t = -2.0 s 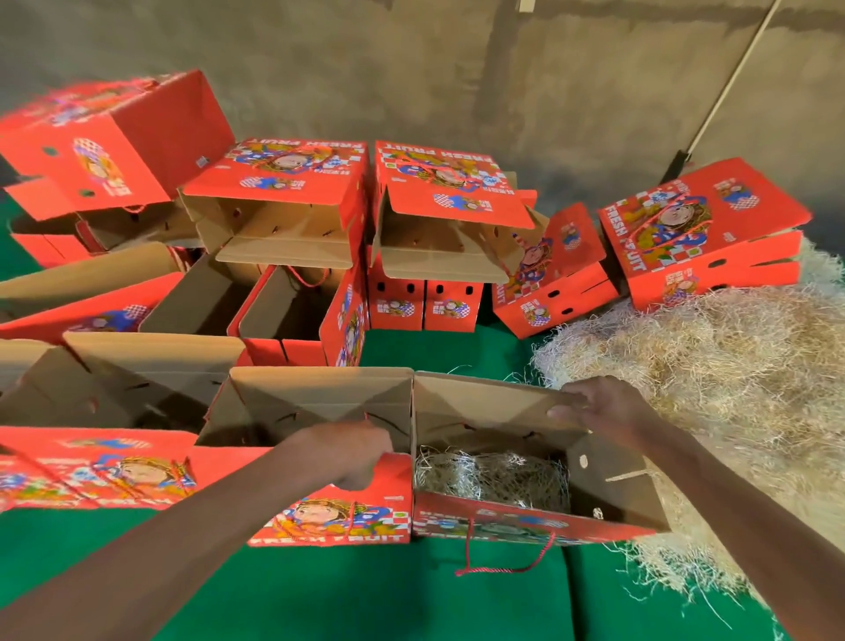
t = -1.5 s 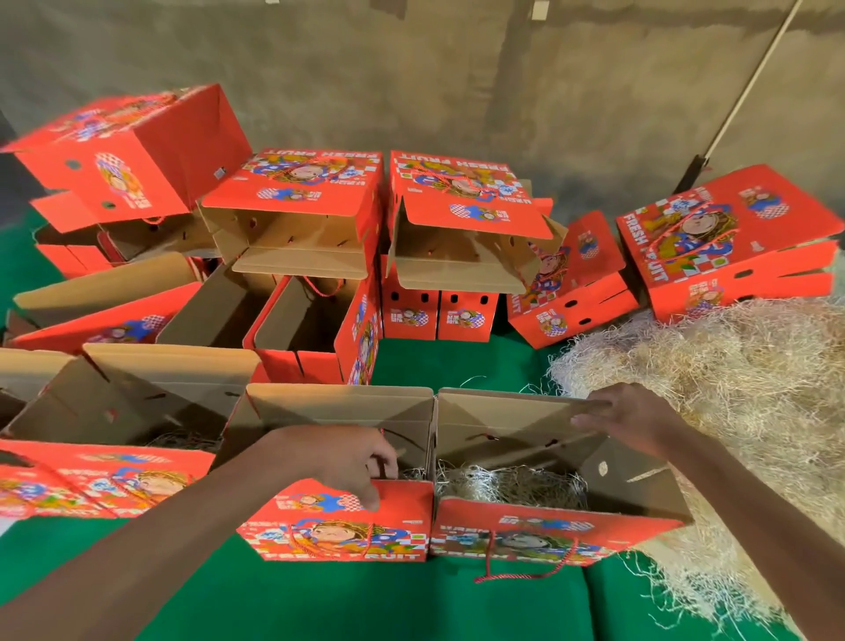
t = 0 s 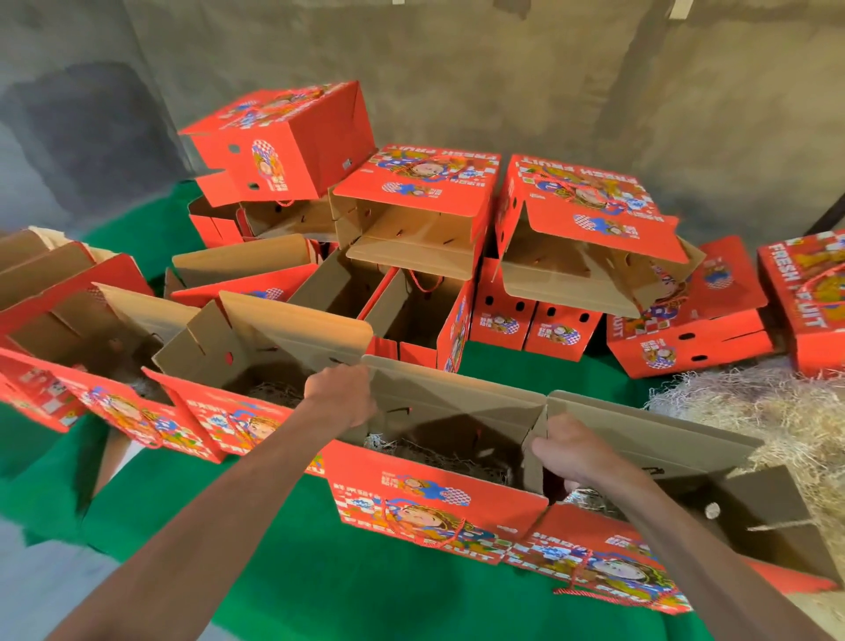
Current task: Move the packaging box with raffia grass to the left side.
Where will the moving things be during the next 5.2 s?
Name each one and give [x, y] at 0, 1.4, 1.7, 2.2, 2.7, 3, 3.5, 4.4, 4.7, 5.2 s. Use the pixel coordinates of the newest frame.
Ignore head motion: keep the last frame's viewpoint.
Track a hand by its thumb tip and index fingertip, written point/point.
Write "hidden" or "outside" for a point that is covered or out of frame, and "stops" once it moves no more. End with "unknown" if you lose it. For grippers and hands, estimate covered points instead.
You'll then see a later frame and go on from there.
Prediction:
red fruit packaging box: [442, 465] [465, 476] stops
red fruit packaging box: [116, 367] [116, 367] [116, 367] [116, 367] [119, 357] [113, 350] [99, 338] [114, 356] [97, 347] [97, 347]
red fruit packaging box: [55, 324] [55, 324] [55, 324] [55, 324] [40, 329] [25, 313] outside stops
left hand: [361, 396]/[356, 383] [218, 373]/[228, 366] [143, 384]/[159, 363] [35, 309]/[34, 285] [41, 298]/[41, 308] [22, 272]/[28, 279] outside/[15, 265] [34, 287]/[46, 270] [124, 303]/[129, 305] [193, 353]/[187, 328]
right hand: [546, 447]/[551, 455] [261, 380]/[277, 386] [184, 380]/[201, 382] [74, 378]/[111, 350] [88, 362]/[108, 363] [70, 348]/[81, 345] [50, 319]/[50, 318] [1, 334]/[43, 350] [217, 331]/[228, 338] [321, 413]/[345, 421]

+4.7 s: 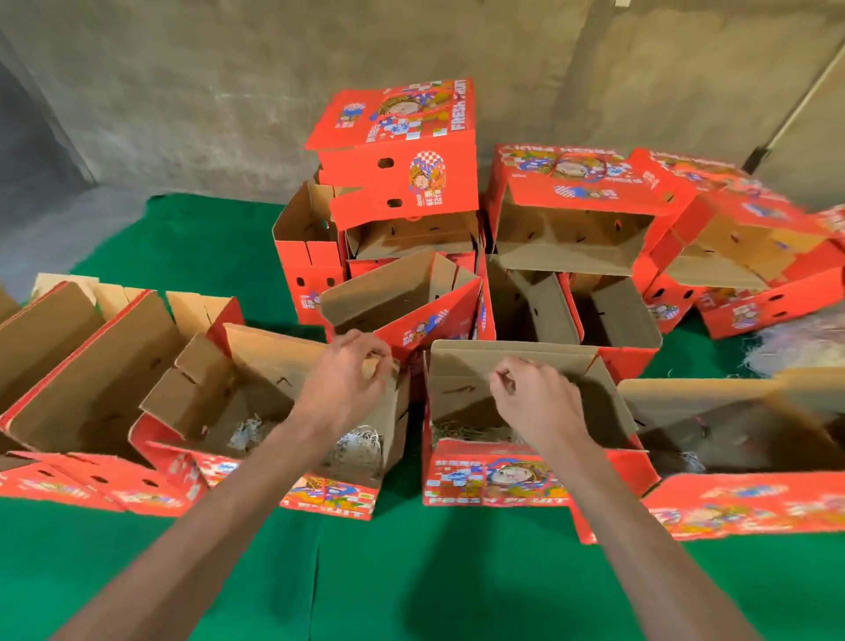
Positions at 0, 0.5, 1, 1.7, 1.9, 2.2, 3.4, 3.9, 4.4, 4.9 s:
red fruit packaging box: [821, 430] [821, 430] [821, 430] [821, 430] [821, 430] [821, 430] [821, 430] [784, 474] [666, 463] [598, 462]
red fruit packaging box: [526, 426] [518, 431] [465, 423] [427, 407] [427, 407] [427, 407] [427, 407] [427, 407] [427, 407] hidden
left hand: [386, 360]/[390, 361] [443, 401]/[416, 373] [399, 391]/[397, 346] [582, 386]/[580, 382] [668, 406]/[667, 403] [775, 406]/[770, 400] [765, 374]/[745, 358] [784, 390]/[779, 383] [745, 382]/[759, 372] [812, 367]/[819, 372]
right hand: [493, 372]/[499, 378] [608, 435]/[624, 438] [549, 436]/[549, 433] [632, 386]/[630, 413] [703, 403]/[706, 427] [813, 398]/[800, 407] [844, 394]/[825, 409] outside [804, 416]/[790, 443] [791, 418]/[795, 432]

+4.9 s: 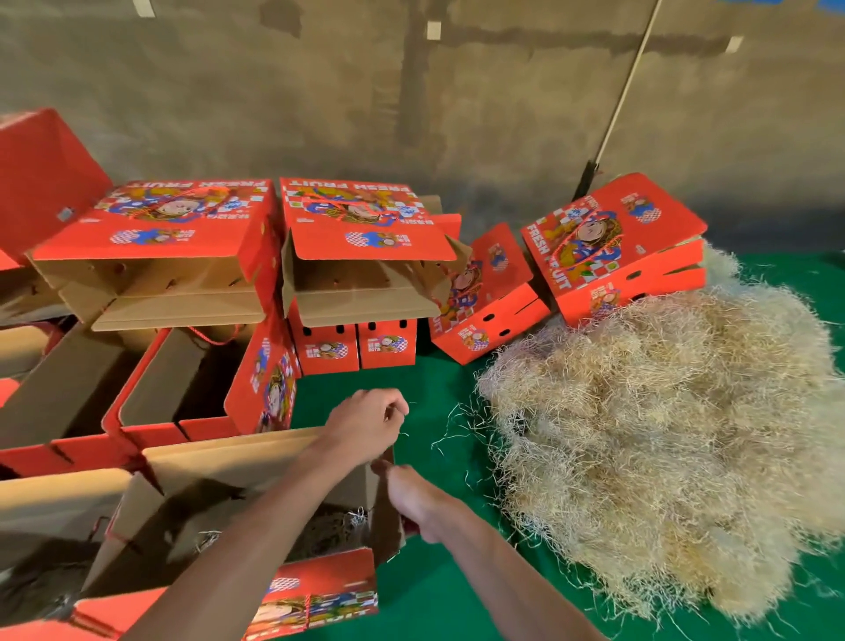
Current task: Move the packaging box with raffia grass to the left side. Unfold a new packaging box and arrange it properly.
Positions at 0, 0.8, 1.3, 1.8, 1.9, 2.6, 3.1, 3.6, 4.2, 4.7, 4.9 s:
red fruit packaging box: [264, 542] [211, 541] [217, 525] stops
red fruit packaging box: [367, 248] [367, 248] [367, 248] [365, 250] [363, 250] [428, 227] [470, 368] [451, 497] [460, 552] [442, 541] [446, 511]
left hand: [399, 410]/[409, 414] [341, 425]/[350, 421] [399, 353]/[403, 334] [323, 274]/[277, 224] [309, 272]/[267, 228] [311, 211]/[314, 183] [357, 358]/[349, 336] [360, 488]/[336, 499] [386, 455]/[371, 436] [381, 443]/[374, 405] [402, 419]/[404, 360]
right hand: [385, 472]/[377, 492] [335, 471]/[318, 498] [440, 348]/[437, 368] [437, 288]/[448, 285] [418, 285]/[428, 270] [529, 228]/[519, 232] [564, 310]/[566, 296] [522, 378]/[518, 380] [463, 397]/[460, 388] [520, 392]/[515, 390] [516, 464]/[538, 435]

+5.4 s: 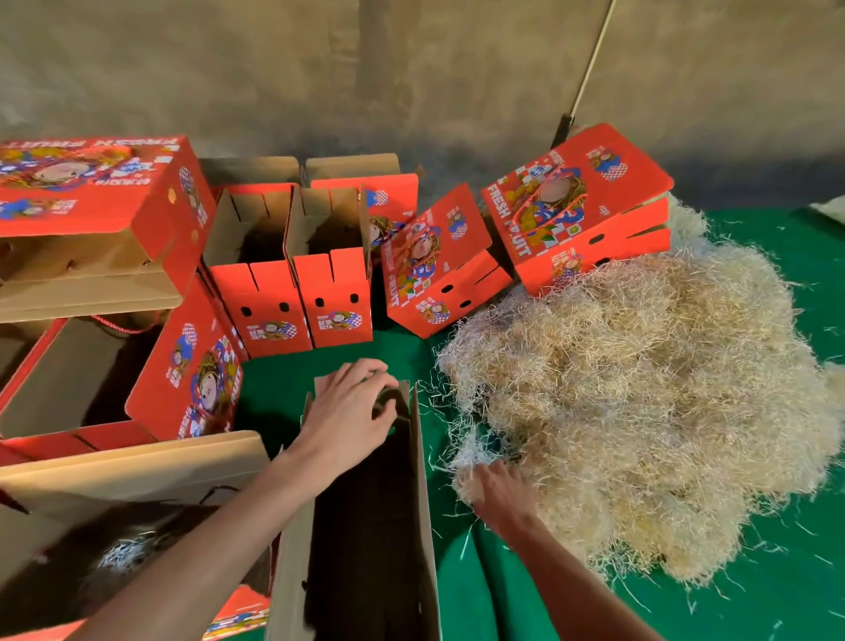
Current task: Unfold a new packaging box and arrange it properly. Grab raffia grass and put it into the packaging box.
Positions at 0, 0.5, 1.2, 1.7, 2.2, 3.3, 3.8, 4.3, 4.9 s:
bunch of raffia grass: [491, 473] [479, 485] [480, 505] [475, 489] [498, 350] [552, 286] [358, 369] [336, 407] [355, 399]
left hand: [393, 397]/[394, 384] [403, 402]/[400, 369] [400, 406]/[402, 385] [402, 405]/[405, 387] [479, 369]/[442, 308] [479, 365]/[481, 352] [328, 339]/[322, 342] [312, 402]/[282, 385] [241, 395]/[281, 384]
right hand: [474, 497]/[475, 460] [505, 457]/[530, 438] [533, 453]/[547, 441] [487, 471]/[517, 480] [533, 322]/[531, 312] [638, 233]/[583, 225] [411, 324]/[415, 297] [353, 406]/[380, 348] [439, 374]/[425, 363]

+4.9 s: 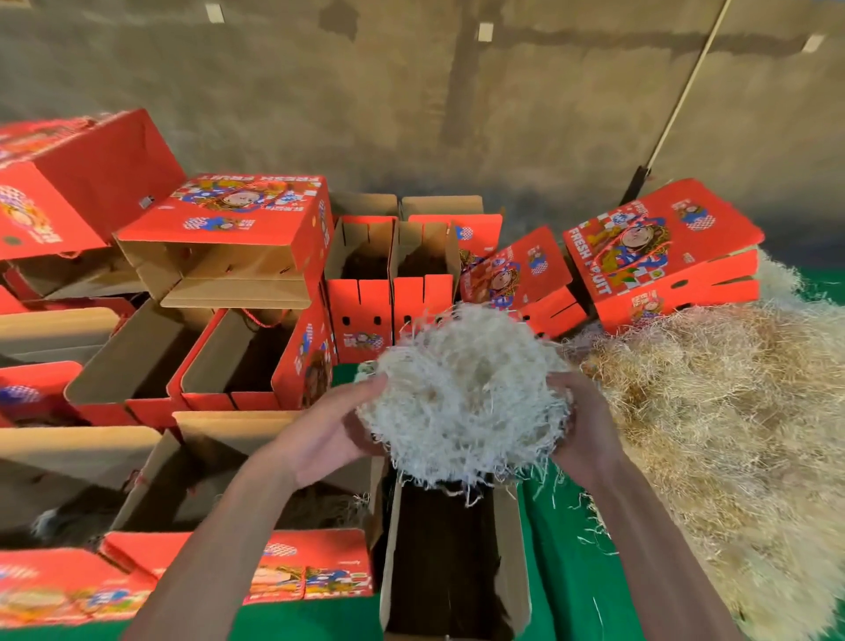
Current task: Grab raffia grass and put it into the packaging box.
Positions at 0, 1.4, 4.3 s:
bunch of raffia grass: [465, 394] [447, 393] [440, 425]
left hand: [386, 374]/[402, 375] [396, 366]/[373, 356] [484, 396]/[472, 384]
right hand: [540, 380]/[520, 374] [489, 387]/[502, 370] [487, 397]/[477, 363]

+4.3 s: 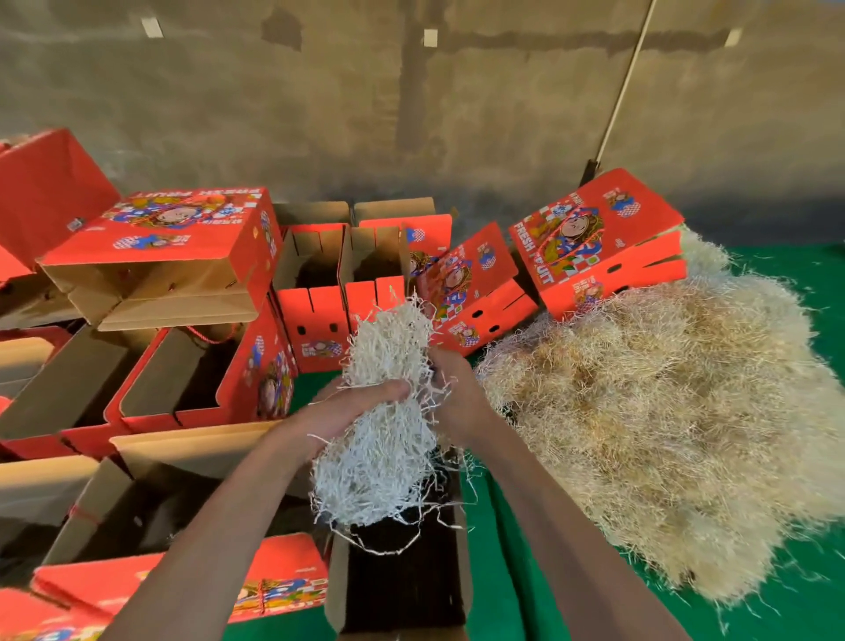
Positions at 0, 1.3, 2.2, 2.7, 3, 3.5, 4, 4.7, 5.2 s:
bunch of raffia grass: [380, 420] [324, 398] [403, 386] [402, 435] [427, 423] [390, 448] [387, 463] [386, 497] [398, 529]
left hand: [409, 387]/[410, 378] [300, 355]/[309, 364] [323, 398]/[311, 382] [386, 420]/[374, 412] [391, 485]/[387, 452] [378, 393]/[343, 367] [344, 405]/[325, 393] [381, 417]/[383, 423] [372, 476]/[375, 424]
right hand: [428, 390]/[418, 357] [570, 347]/[564, 360] [486, 346]/[483, 363] [415, 374]/[406, 371] [465, 309]/[472, 305] [407, 385]/[411, 346] [402, 374]/[404, 369] [409, 402]/[403, 396] [436, 413]/[427, 378]

